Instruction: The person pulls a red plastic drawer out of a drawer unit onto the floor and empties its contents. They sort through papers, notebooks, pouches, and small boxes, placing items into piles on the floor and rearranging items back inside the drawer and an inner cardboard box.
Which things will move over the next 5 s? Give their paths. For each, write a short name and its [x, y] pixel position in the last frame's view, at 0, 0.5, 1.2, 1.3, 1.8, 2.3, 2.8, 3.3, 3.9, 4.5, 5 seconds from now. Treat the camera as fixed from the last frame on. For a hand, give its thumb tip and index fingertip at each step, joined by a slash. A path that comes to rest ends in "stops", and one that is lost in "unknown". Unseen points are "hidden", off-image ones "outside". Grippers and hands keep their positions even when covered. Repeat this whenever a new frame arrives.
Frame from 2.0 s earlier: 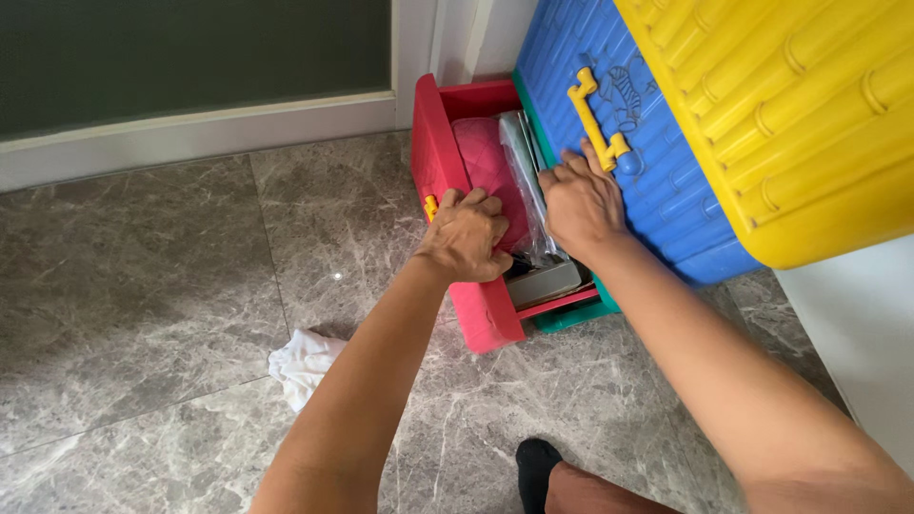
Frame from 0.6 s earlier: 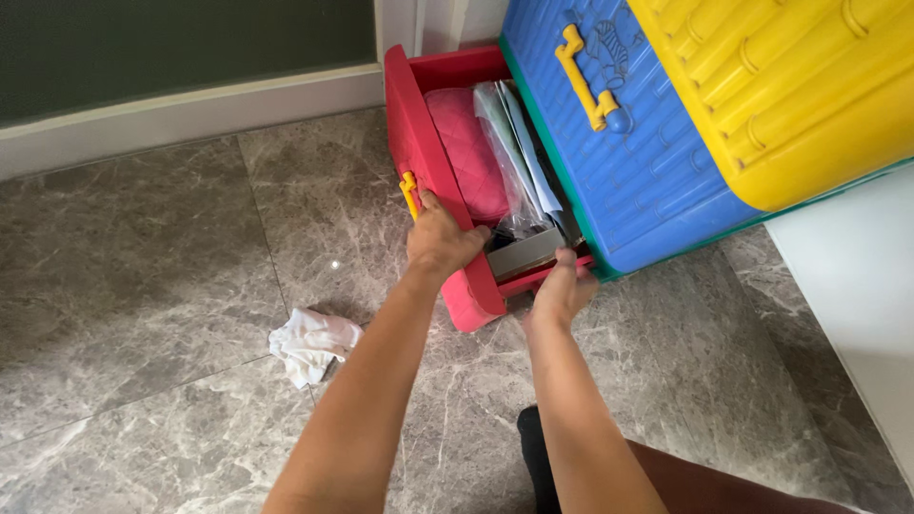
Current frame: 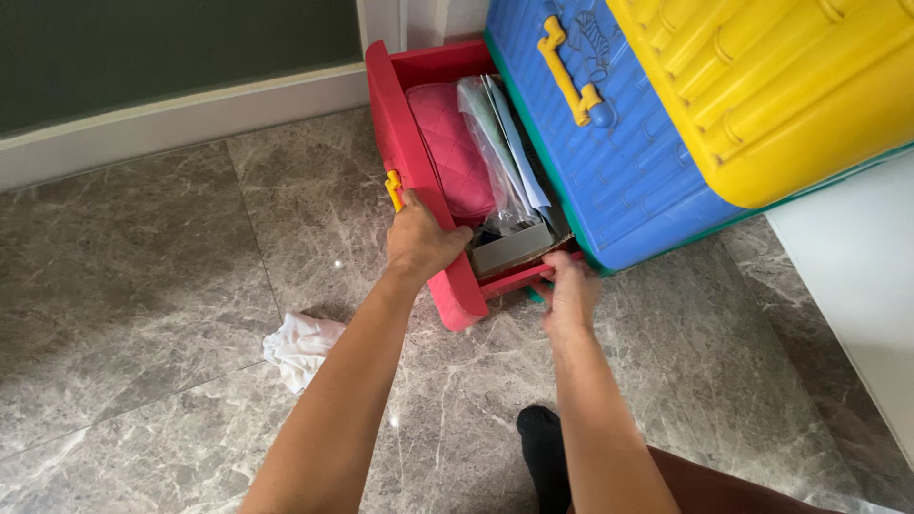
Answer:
red plastic drawer: [464, 183] [456, 187] [445, 199] [444, 200] [442, 199] [441, 199] [447, 198] [449, 197] [403, 209] [371, 225] [382, 230]
orange cardboard box: [503, 221] [503, 221] [503, 221] [503, 221] [475, 221] [469, 219] [446, 214] outside stops
left hand: [467, 233]/[405, 194] [439, 240]/[386, 207] [414, 258]/[357, 220] [412, 261]/[350, 206] [415, 259]/[371, 193] [417, 254]/[372, 189] [417, 257]/[371, 192] [411, 257]/[355, 190] [286, 298]/[232, 238] [244, 337]/[191, 281] [222, 318]/[176, 269]
right hand: [550, 252]/[562, 254] [576, 239]/[569, 259] [532, 263]/[556, 280] [531, 262]/[570, 265] [524, 266]/[553, 238] [515, 269]/[555, 236] [517, 265]/[506, 240] [518, 266]/[551, 251] [413, 302]/[445, 280] [367, 336]/[401, 314] [502, 192]/[498, 157]

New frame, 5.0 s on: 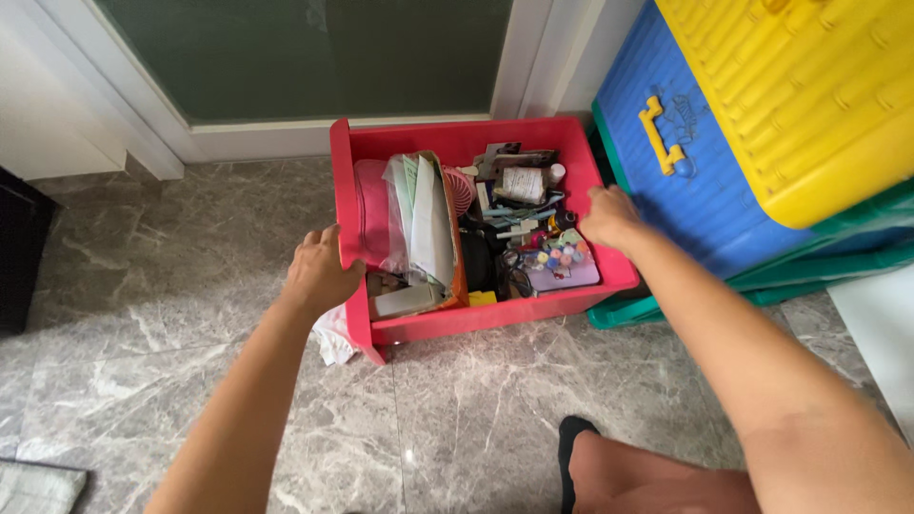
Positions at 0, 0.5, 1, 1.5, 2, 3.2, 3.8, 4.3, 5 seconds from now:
red plastic drawer: [478, 231] [478, 218] [432, 218] [335, 233] [273, 240] [300, 213] [300, 213] [300, 213] [280, 241]
white cloth: [333, 337] [333, 337] [333, 337] [333, 337] [333, 337] [136, 407] [151, 440] [96, 410] [249, 248]
left hand: [362, 263]/[338, 220] [373, 263]/[330, 214] [321, 275]/[277, 235] [214, 320]/[163, 288] [155, 334]/[113, 310] [73, 395]/[64, 402] [114, 431]/[87, 433] [33, 406]/[31, 406] [198, 353]/[186, 335]
right hand: [589, 217]/[590, 190] [590, 209]/[608, 189] [551, 196]/[554, 180] [460, 188]/[454, 158] [400, 203]/[390, 184] [245, 334]/[230, 337] [166, 451]/[117, 389] [113, 389]/[112, 384] [222, 188]/[205, 181]

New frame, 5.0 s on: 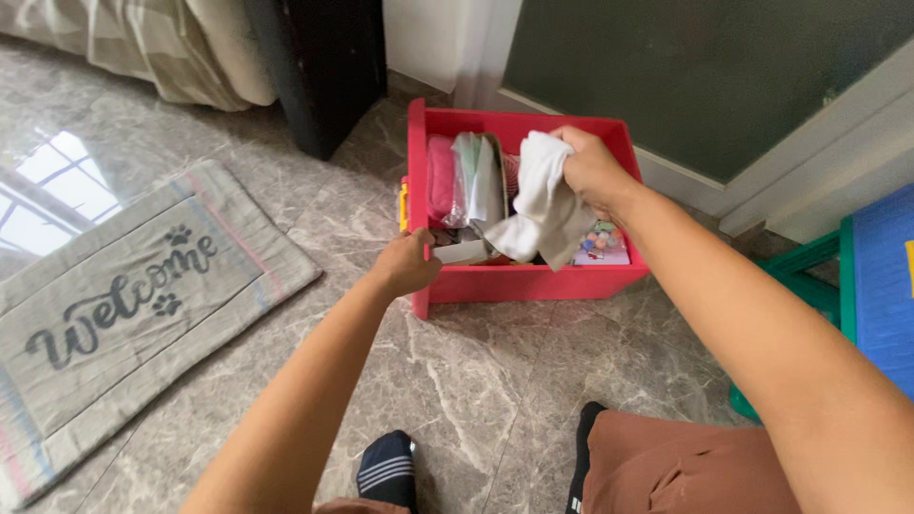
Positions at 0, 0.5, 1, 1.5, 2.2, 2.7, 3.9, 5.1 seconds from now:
red plastic drawer: [521, 211] [515, 215] [485, 213] [382, 224] [329, 214] stops
white cloth: [540, 203] [672, 293] [627, 281] [539, 268] [505, 296] [483, 307] stops
packet of colorful paint pots: [600, 237] [600, 237] [600, 237] [600, 237] [600, 237] [427, 247] [525, 222] [497, 229]
left hand: [441, 254]/[435, 238] [428, 246]/[394, 200] [385, 252]/[359, 223] [281, 300]/[241, 271] [256, 260]/[240, 227] [387, 234]/[390, 224] [425, 250]/[427, 240] [384, 216]/[384, 210]
right hand: [543, 155]/[534, 145] [643, 261]/[651, 261] [612, 256]/[630, 237] [525, 254]/[530, 245] [507, 263]/[503, 265] [456, 237]/[446, 224] [521, 238]/[527, 231] [462, 170]/[461, 158]

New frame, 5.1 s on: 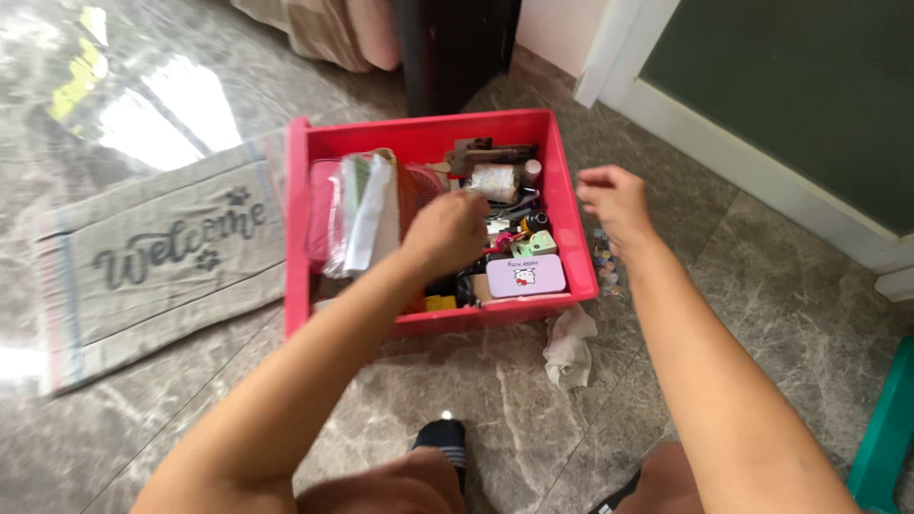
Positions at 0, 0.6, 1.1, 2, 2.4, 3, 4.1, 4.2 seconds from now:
pink quilted pouch: [323, 211] [323, 211] [323, 211] [323, 211] [323, 211] [327, 170] [343, 178] [339, 175]
bundle of papers in plastic sleeve: [363, 214] [363, 214] [363, 214] [363, 214] [363, 214] [365, 170] [379, 184] [380, 184]
left hand: [479, 222]/[480, 215] [340, 188]/[341, 186] [332, 207]/[330, 210] [374, 217]/[362, 214] [380, 217]/[362, 214] [350, 190]/[370, 204] [350, 188]/[344, 194] [347, 176]/[342, 185]
right hand: [574, 184]/[575, 169] [432, 208]/[429, 200] [405, 238]/[436, 207] [439, 238]/[432, 232] [438, 234]/[439, 215] [372, 232]/[394, 184] [400, 213]/[398, 200] [402, 212]/[398, 198]

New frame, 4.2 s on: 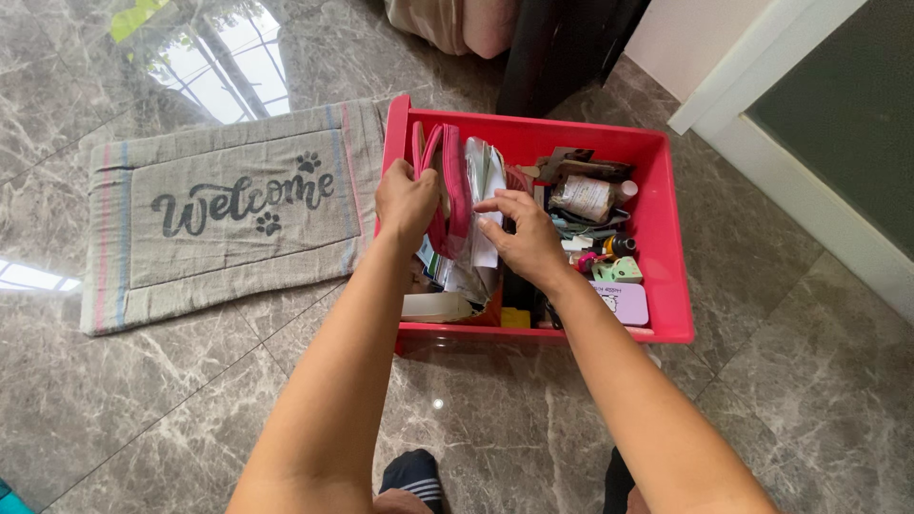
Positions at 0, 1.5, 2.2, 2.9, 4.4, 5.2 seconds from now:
pink quilted pouch: [443, 183] [721, 319] [752, 358] [743, 315] stops
bundle of papers in plastic sleeve: [484, 200] [467, 221] stops
orange cardboard box: [460, 254] [460, 254] [460, 254] [460, 254] [470, 232] [476, 234]
left hand: [428, 174]/[418, 182] [695, 330]/[655, 285] [664, 360]/[670, 333] [531, 223]/[530, 205] [401, 245]/[401, 219] [419, 231]/[418, 219]
right hand: [481, 224]/[478, 209] [751, 330]/[748, 312] [761, 367]/[763, 336] [627, 224]/[616, 211] [540, 246]/[535, 229] [542, 263]/[545, 258]

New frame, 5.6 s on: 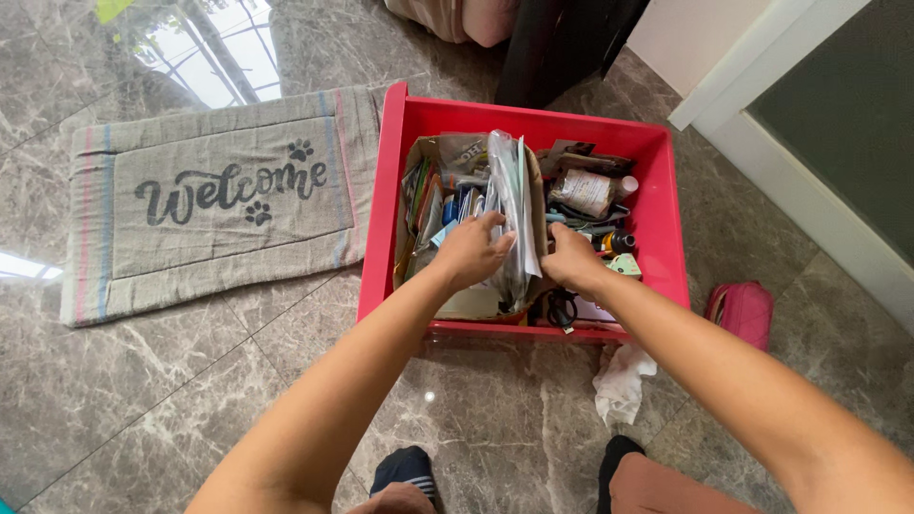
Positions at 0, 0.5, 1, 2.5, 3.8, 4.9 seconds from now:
pink quilted pouch: [740, 314] [740, 314] [740, 314] [740, 314] [721, 347] [753, 364]
bundle of papers in plastic sleeve: [513, 207] [524, 188] [542, 201] [587, 195] [734, 362] [730, 394]
orange cardboard box: [468, 228] [465, 230] [465, 230] [444, 233] [431, 253] [431, 253]
left hand: [511, 235]/[501, 219] [534, 248]/[526, 233] [550, 263]/[530, 249] [481, 231]/[473, 206] [640, 368]/[641, 346] [643, 395]/[645, 372]
right hand: [535, 260]/[539, 241] [515, 216]/[538, 220] [548, 225]/[562, 213] [596, 203]/[588, 175] [687, 389]/[740, 349] [709, 401]/[750, 368]

